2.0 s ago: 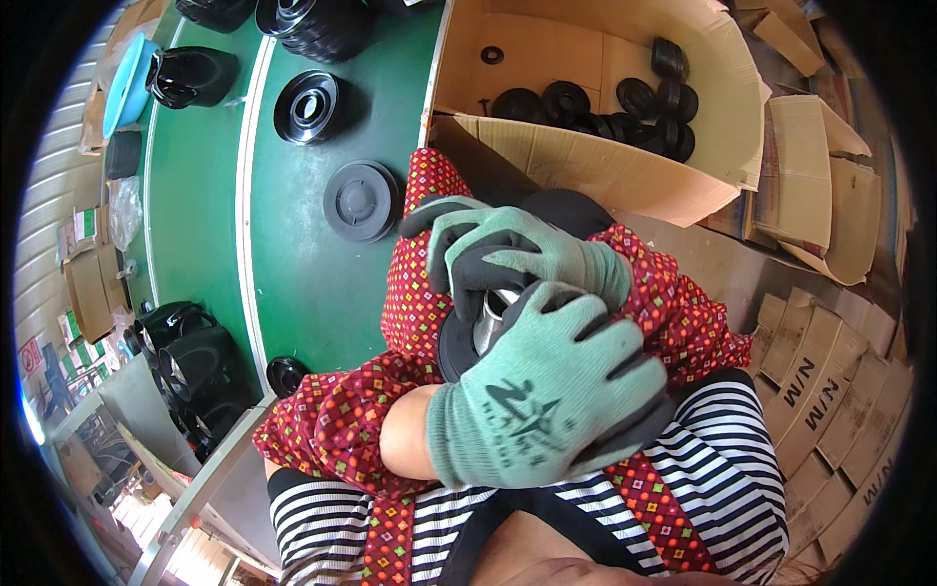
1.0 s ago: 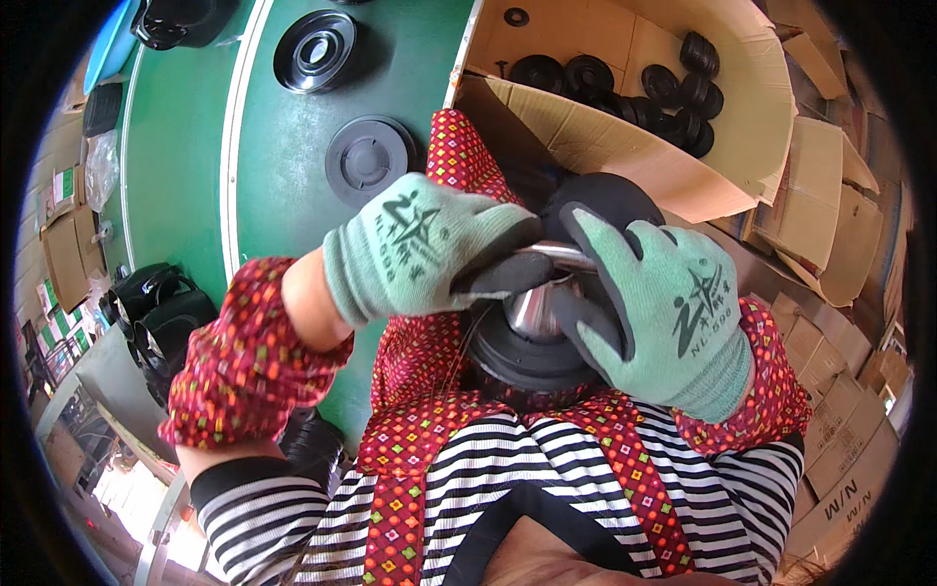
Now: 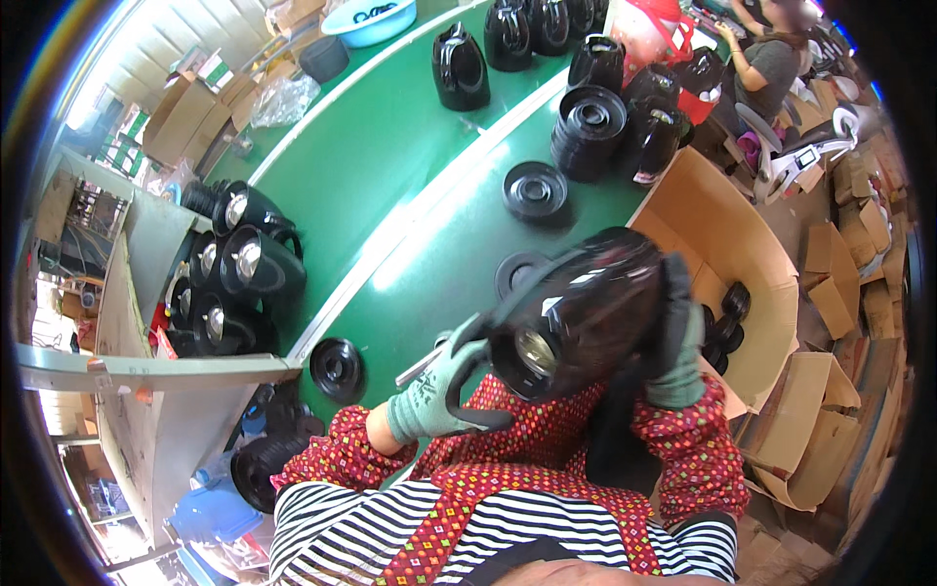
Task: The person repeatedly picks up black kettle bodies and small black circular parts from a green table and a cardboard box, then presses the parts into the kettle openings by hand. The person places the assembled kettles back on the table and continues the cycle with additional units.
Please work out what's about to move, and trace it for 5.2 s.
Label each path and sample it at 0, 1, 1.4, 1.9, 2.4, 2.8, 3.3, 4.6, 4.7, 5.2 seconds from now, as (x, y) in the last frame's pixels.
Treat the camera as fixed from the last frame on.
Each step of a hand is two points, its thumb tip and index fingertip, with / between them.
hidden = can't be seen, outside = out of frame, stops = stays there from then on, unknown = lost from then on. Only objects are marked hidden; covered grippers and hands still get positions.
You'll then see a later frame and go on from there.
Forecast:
black kettle body: (578, 315) (361, 112) (542, 138) stops
black kettle body: (249, 212) (249, 212) (249, 212) (249, 212) (249, 212) (249, 212) (249, 212) (367, 189) (370, 183) (601, 273)
bunch of black round lids: (675, 335) (675, 335) (653, 357) (648, 362) (652, 359) (703, 330) (625, 254) (550, 267) stops
left hand: (495, 411)/(491, 333) (384, 121)/(373, 117) (672, 314)/(652, 307) (650, 336)/(634, 338) (647, 337)/(630, 322) (700, 314)/(686, 294) (605, 261)/(609, 213) (380, 184)/(373, 178) (384, 176)/(380, 168) (584, 330)/(603, 310)
right hand: (666, 262)/(635, 258) (734, 336)/(725, 350) (688, 353)/(712, 359) (674, 359)/(697, 348) (685, 366)/(699, 342) (738, 336)/(751, 319) (653, 268)/(675, 242) (664, 290)/(661, 282) (663, 294)/(659, 284) (624, 285)/(616, 266)

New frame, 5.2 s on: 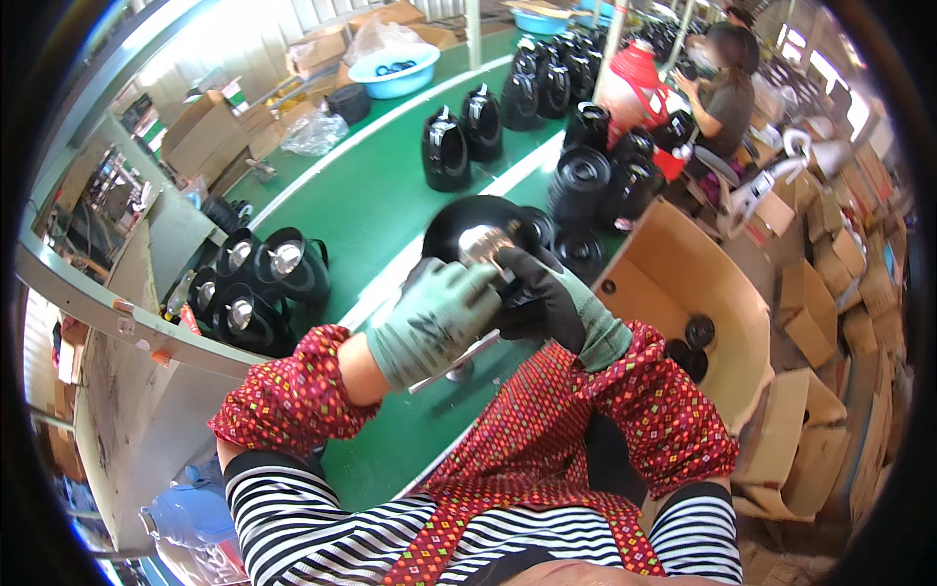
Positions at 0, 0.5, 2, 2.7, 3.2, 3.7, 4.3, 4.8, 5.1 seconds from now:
black kettle body: (483, 256) (586, 446) (583, 379) (586, 424) (604, 415) (613, 433) (620, 438) (619, 433) (622, 430)
black round lid: (533, 282) (533, 282) hidden (639, 425) (659, 416) (674, 444) (674, 448) (659, 436) (673, 445)
left hand: (469, 330)/(488, 300) (494, 421)/(515, 390) (552, 399)/(559, 375) (528, 427)/(533, 396) (534, 407)/(526, 359) (527, 408)/(522, 372) (535, 409)/(528, 364) (545, 398)/(547, 363) (552, 409)/(566, 376)
right hand: (509, 262)/(513, 256) (655, 437)/(608, 363) (640, 397)/(599, 385) (623, 456)/(641, 373) (668, 403)/(641, 361) (676, 441)/(661, 367) (682, 423)/(647, 379) (671, 396)/(632, 364) (637, 500)/(681, 387)

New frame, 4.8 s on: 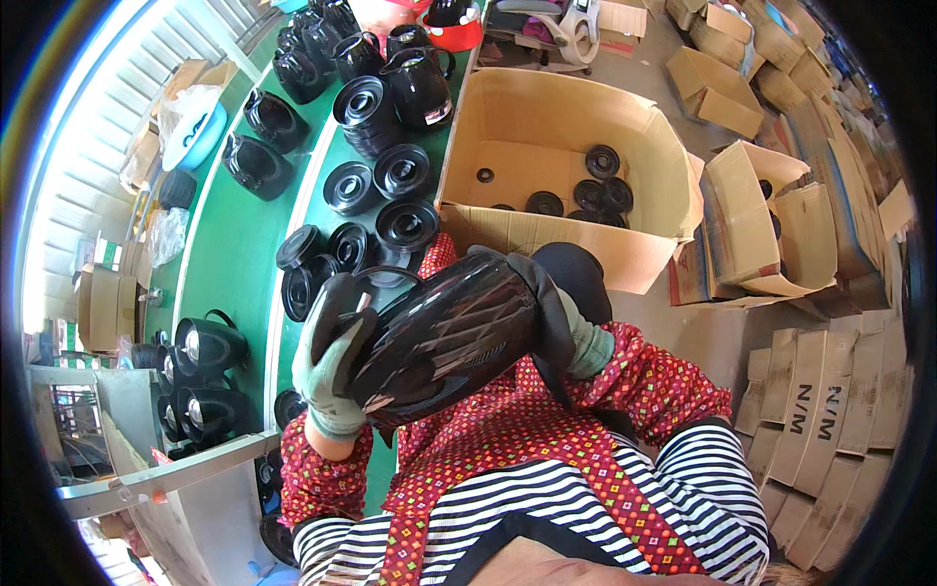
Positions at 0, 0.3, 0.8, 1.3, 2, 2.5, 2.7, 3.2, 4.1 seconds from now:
black kettle body: (444, 337) (428, 336) (439, 320) (483, 305) (526, 317) (498, 339) (482, 307) (529, 272) (516, 286)
metal T-handle wrench: (353, 335) (353, 335) (353, 335) (353, 335) (353, 335) (361, 314) (405, 272) (437, 267) (500, 258)
black round lid: (533, 305) (498, 322) (538, 298) (537, 274) (537, 240) (490, 300) (474, 285) hidden hidden
left hand: (386, 338)/(361, 307) (405, 342)/(420, 299) (392, 320)/(377, 277) (471, 398)/(427, 303) (452, 402)/(434, 360) (350, 357)/(341, 321) (371, 319)/(376, 257) (500, 333)/(537, 289) (430, 276)/(474, 291)
right hand: (519, 255)/(472, 247) (517, 398)/(474, 250) (530, 260)/(485, 252) (481, 299)/(463, 254) (540, 240)/(532, 233) (516, 292)/(503, 289) (472, 256)/(428, 216) (487, 261)/(470, 235) (514, 302)/(499, 258)

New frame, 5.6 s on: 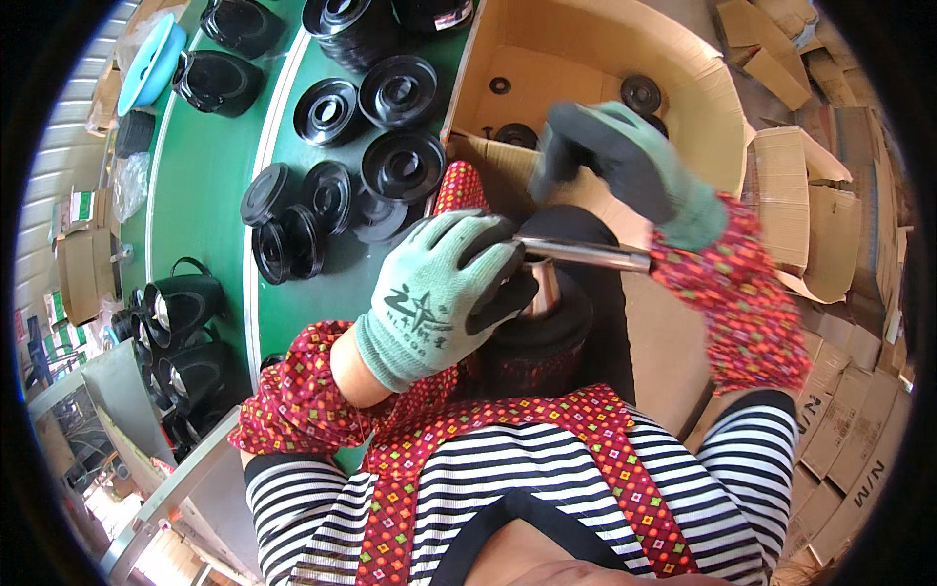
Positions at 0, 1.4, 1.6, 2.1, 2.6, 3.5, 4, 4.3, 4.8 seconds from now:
black kettle body: (534, 344) (496, 281) (487, 255) (500, 322) (511, 382) (181, 153) (204, 127) stops
black kettle body: (183, 303) (183, 303) (183, 303) (183, 303) (183, 303) (183, 303) (183, 303) (175, 295) (264, 334)
metal T-handle wrench: (545, 261) (529, 291) (513, 239) (316, 360) (343, 341) (313, 382) stops
black round lid: (542, 315) (491, 277) (488, 256) (499, 288) (509, 318) hidden hidden hidden hidden
left hand: (514, 293)/(516, 248) (610, 390)/(616, 365) (609, 342)/(644, 284) (363, 300)/(355, 283) (377, 339)/(349, 300) (185, 173)/(196, 171) (209, 193)/(161, 206) (196, 292)/(175, 295) (324, 384)/(296, 372)
right hand: (554, 173)/(536, 167) (505, 266)/(482, 232) (499, 207)/(481, 191) (526, 378)/(518, 291) (510, 407)/(493, 303) (428, 203)/(421, 194) (429, 201)/(422, 201) (411, 205)/(405, 205) (268, 320)/(274, 247)

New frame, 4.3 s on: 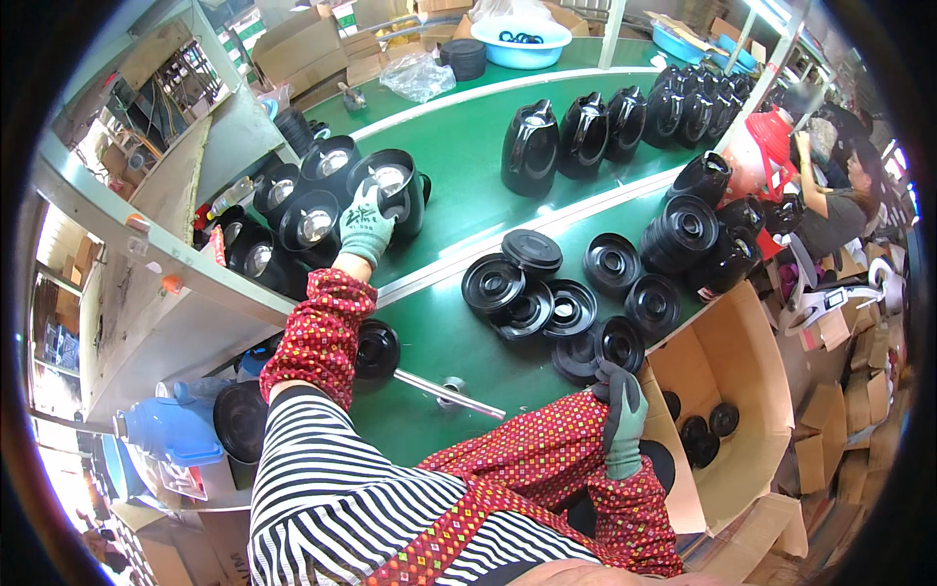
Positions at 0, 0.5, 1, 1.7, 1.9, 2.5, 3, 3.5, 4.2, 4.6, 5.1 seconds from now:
black kettle body: (387, 192) (552, 357) (554, 472) (439, 378) (496, 345) (566, 447) (564, 468) (596, 469) (611, 504) (610, 497) (604, 505)
black round lid: (621, 344) (621, 344) (621, 344) (611, 369) (608, 425) (647, 503) (637, 507) (662, 490) (652, 522) stops
left hand: (396, 212)/(378, 189) (500, 417)/(512, 394) (500, 450)/(533, 438) (495, 415)/(522, 388) (519, 420)/(544, 391) (555, 447)/(575, 410) (525, 460)/(544, 411) (555, 432)/(561, 353) (564, 463)/(613, 432) (584, 476)/(604, 381) (574, 464)/(631, 426)
right hand: (619, 373)/(604, 366) (567, 356)/(575, 313) (628, 506)/(606, 451) (633, 370)/(634, 363) (641, 422)/(638, 409) (672, 492)/(646, 449) (615, 534)/(663, 462) (674, 490)/(665, 436) (684, 468)/(636, 450) (681, 490)/(665, 439) (686, 475)/(646, 445)

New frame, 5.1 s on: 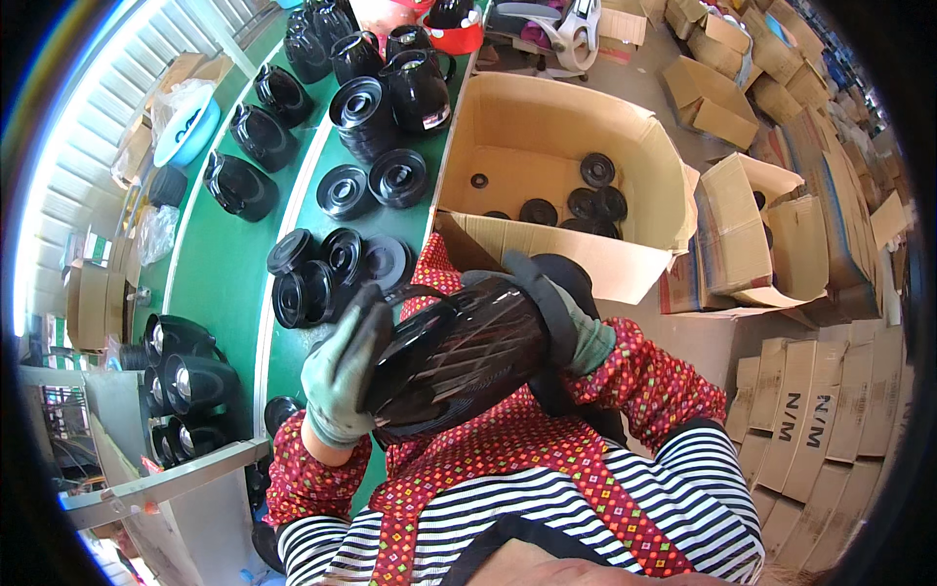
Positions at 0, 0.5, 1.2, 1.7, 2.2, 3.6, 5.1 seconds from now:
black kettle body: (454, 356) (441, 318) (454, 323) (505, 356) (477, 340) (489, 339) (492, 347)
metal T-handle wrench: (309, 406) (309, 406) (309, 406) (334, 395) (368, 280) (449, 231) (356, 323)
black round lid: (545, 315) (533, 301) (538, 289) (492, 289) (471, 317) (487, 321) (479, 313)
left hand: (406, 351)/(365, 291) (402, 328)/(374, 272) (449, 348)/(454, 311) (342, 404)/(315, 364) (345, 349)/(343, 299) (416, 256)/(445, 265) (346, 347)/(339, 338)
right hand: (521, 254)/(469, 272) (539, 258)/(480, 253) (523, 291)/(502, 233) (495, 317)/(469, 299) (467, 284)/(436, 236) (490, 312)/(484, 271) (502, 361)/(491, 303)

